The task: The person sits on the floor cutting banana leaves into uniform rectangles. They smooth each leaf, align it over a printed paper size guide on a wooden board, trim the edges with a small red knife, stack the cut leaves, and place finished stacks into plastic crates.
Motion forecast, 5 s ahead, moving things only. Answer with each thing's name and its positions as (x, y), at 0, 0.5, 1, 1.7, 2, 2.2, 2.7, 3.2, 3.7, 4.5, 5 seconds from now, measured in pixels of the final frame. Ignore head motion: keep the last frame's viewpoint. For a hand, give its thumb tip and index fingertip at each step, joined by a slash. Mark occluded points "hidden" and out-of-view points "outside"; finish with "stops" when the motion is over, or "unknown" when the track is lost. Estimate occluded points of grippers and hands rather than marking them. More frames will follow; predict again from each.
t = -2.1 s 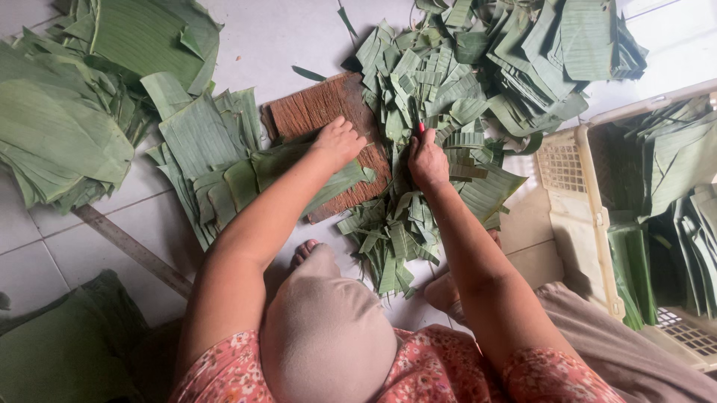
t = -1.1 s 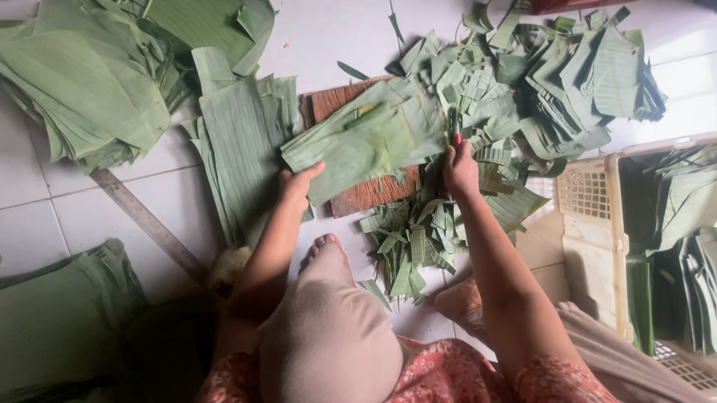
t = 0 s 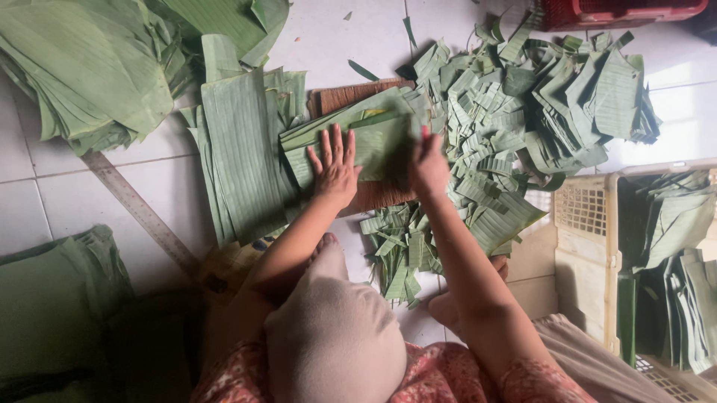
small red-handled knife: (425, 131) (432, 144) stops
left hand: (359, 168)/(349, 131) (363, 170)/(345, 131) (364, 170)/(346, 129) (352, 174)/(350, 148) (351, 175)/(351, 148) (349, 174)/(350, 149) (350, 174)/(348, 153) (356, 177)/(349, 151) (358, 176)/(342, 149) (364, 177)/(342, 143) (337, 168)/(346, 151)
right hand: (418, 139)/(428, 142) (392, 132)/(398, 130) (397, 142)/(399, 126) (378, 147)/(353, 131) (371, 141)/(361, 137) (369, 147)/(367, 137) (352, 136)/(343, 132) (347, 154)/(340, 143) (354, 170)/(355, 159) (356, 154)/(353, 148) (379, 141)/(371, 144)

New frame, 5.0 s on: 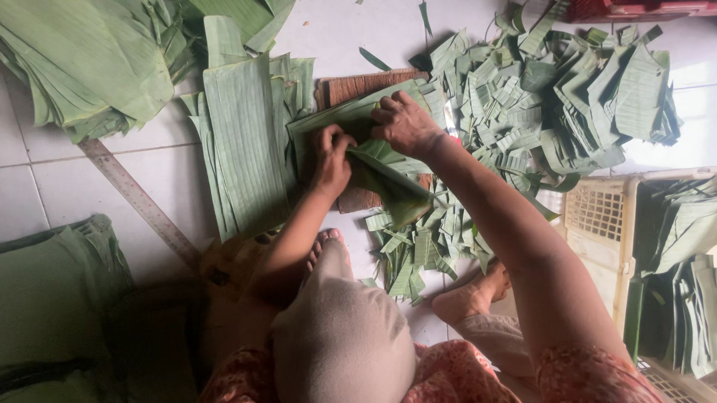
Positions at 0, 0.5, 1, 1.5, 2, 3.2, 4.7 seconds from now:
small red-handled knife: (450, 130) (450, 130) (450, 130) (450, 130) (450, 130) (450, 130) (464, 154)
left hand: (342, 159)/(352, 142) (346, 145)/(340, 139) (347, 152)/(347, 141) (346, 146)/(352, 122) (337, 132)/(345, 124) (332, 152)/(321, 128) (363, 156)/(346, 112)
right hand: (387, 133)/(379, 136) (428, 162)/(426, 148) (375, 136)/(387, 134) (333, 171)/(329, 151) (359, 141)/(366, 135) (326, 116)/(320, 111) (454, 163)/(472, 160)

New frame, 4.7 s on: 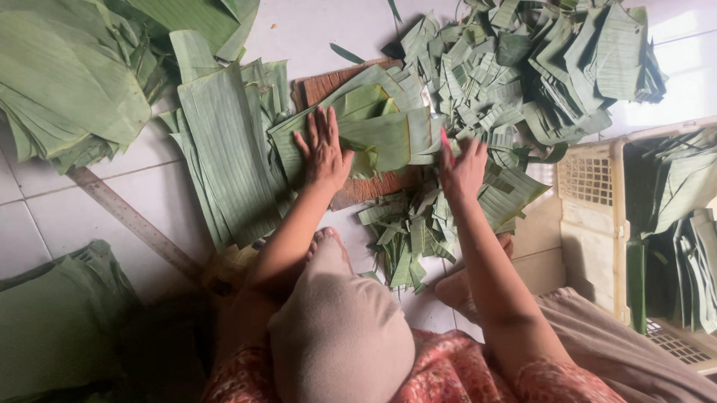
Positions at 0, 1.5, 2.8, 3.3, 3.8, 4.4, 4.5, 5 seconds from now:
small red-handled knife: (444, 138) (415, 155) (388, 128) (386, 125) (392, 154) (388, 120) (385, 119) (390, 143)
stack of banana leaves with yellowed edges: (353, 129) (354, 140) (348, 144) (345, 136) (344, 136) (337, 137) stops
left hand: (351, 151)/(328, 110) (319, 163)/(284, 158) (319, 157)/(288, 133) (358, 157)/(367, 116) (373, 150)/(365, 115) (361, 155)/(365, 113) (360, 156)/(365, 112) (372, 149)/(364, 114)
right hand: (442, 147)/(460, 142) (411, 170)/(417, 165) (387, 147)/(397, 145) (385, 141)/(395, 137) (389, 171)/(400, 162) (384, 134)/(396, 129) (381, 133)/(392, 128) (387, 158)/(402, 146)

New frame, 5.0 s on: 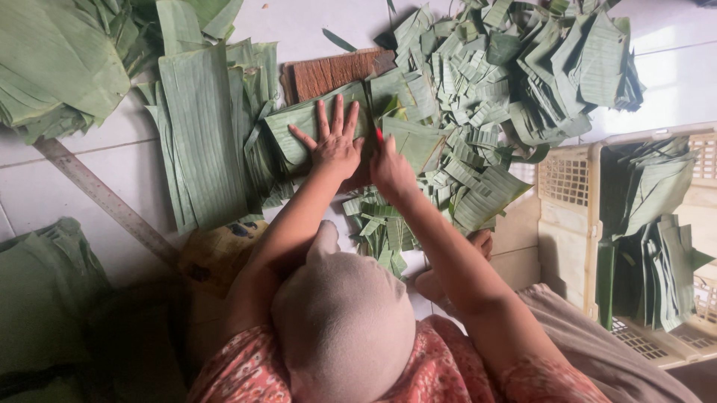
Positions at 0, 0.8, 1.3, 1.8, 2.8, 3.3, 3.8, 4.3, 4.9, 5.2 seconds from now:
small red-handled knife: (379, 134) (428, 140) (434, 149) stops
stack of banana leaves with yellowed edges: (323, 127) (323, 144) (314, 179) (324, 155) (575, 271) (618, 286) stops
stack of long banana leaves: (205, 129) (205, 129) (205, 129) (205, 129) (205, 129) (205, 129) (205, 129) (240, 137) (356, 142) (345, 84)
left hand: (361, 141)/(354, 104) (320, 145)/(289, 98) (308, 180)/(292, 168) (307, 154)/(307, 140) (235, 111)/(242, 111) (171, 148)/(169, 143) (189, 130)/(188, 140) (248, 160)/(225, 156) (344, 160)/(345, 130) (331, 133)/(334, 121)
right hand: (375, 151)/(390, 139) (424, 159)/(441, 148) (344, 191)/(335, 190) (345, 173)/(359, 136) (572, 288)/(582, 275) (645, 181)/(657, 172) (276, 127)/(286, 132) (277, 164)/(288, 151) (376, 160)/(382, 125) (362, 137)/(381, 103)

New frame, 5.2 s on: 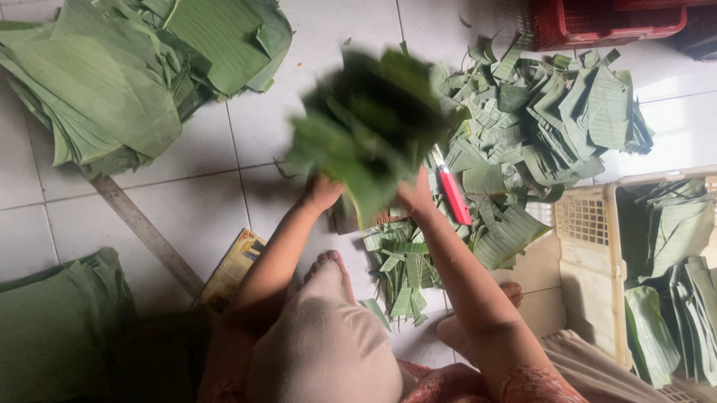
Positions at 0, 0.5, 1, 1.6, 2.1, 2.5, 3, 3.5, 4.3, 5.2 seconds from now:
small red-handled knife: (450, 189) (450, 189) (450, 189) (450, 189) (450, 189) (450, 189) (450, 189) (450, 189) (431, 175) (392, 171)
stack of long banana leaves: (370, 129) (383, 105) (357, 161) (362, 141) (367, 146) (375, 201) (316, 187) (325, 187) (326, 186) (318, 186)
left hand: (352, 173)/(354, 162) (355, 190)/(344, 162) (350, 181)/(338, 155) (353, 195)/(350, 170) (356, 196)/(341, 186) (351, 187)/(349, 171) (386, 225)/(400, 229) (365, 189)/(365, 172) (383, 197)/(374, 161) (370, 192)/(371, 158)
right hand: (381, 177)/(398, 146) (381, 191)/(400, 160) (372, 190)/(375, 164) (382, 197)/(404, 153) (374, 195)/(398, 176) (377, 200)/(385, 171) (368, 180)/(351, 160) (367, 153)/(351, 132) (418, 188)/(424, 181) (383, 187)/(396, 179)

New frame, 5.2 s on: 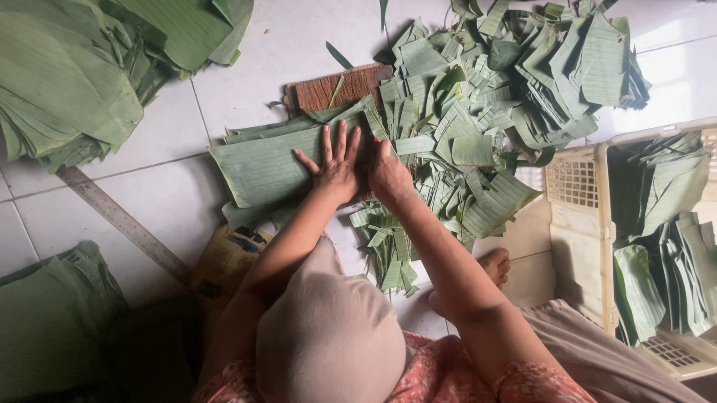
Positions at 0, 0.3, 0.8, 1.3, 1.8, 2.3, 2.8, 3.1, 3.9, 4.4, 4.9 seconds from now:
small red-handled knife: (376, 143) (386, 164) (381, 140) (376, 131) (408, 220) (375, 128) (382, 146) (406, 198) (376, 133) (382, 126) (414, 148)
right hand: (370, 160)/(382, 150) (383, 181)/(391, 173) (377, 161)/(387, 152) (370, 152)/(380, 142) (401, 230)/(410, 220) (371, 145)/(382, 141) (378, 168)/(385, 154) (401, 212)/(408, 206) (375, 151)/(381, 144) (376, 141)/(385, 132) (402, 166)/(411, 159)

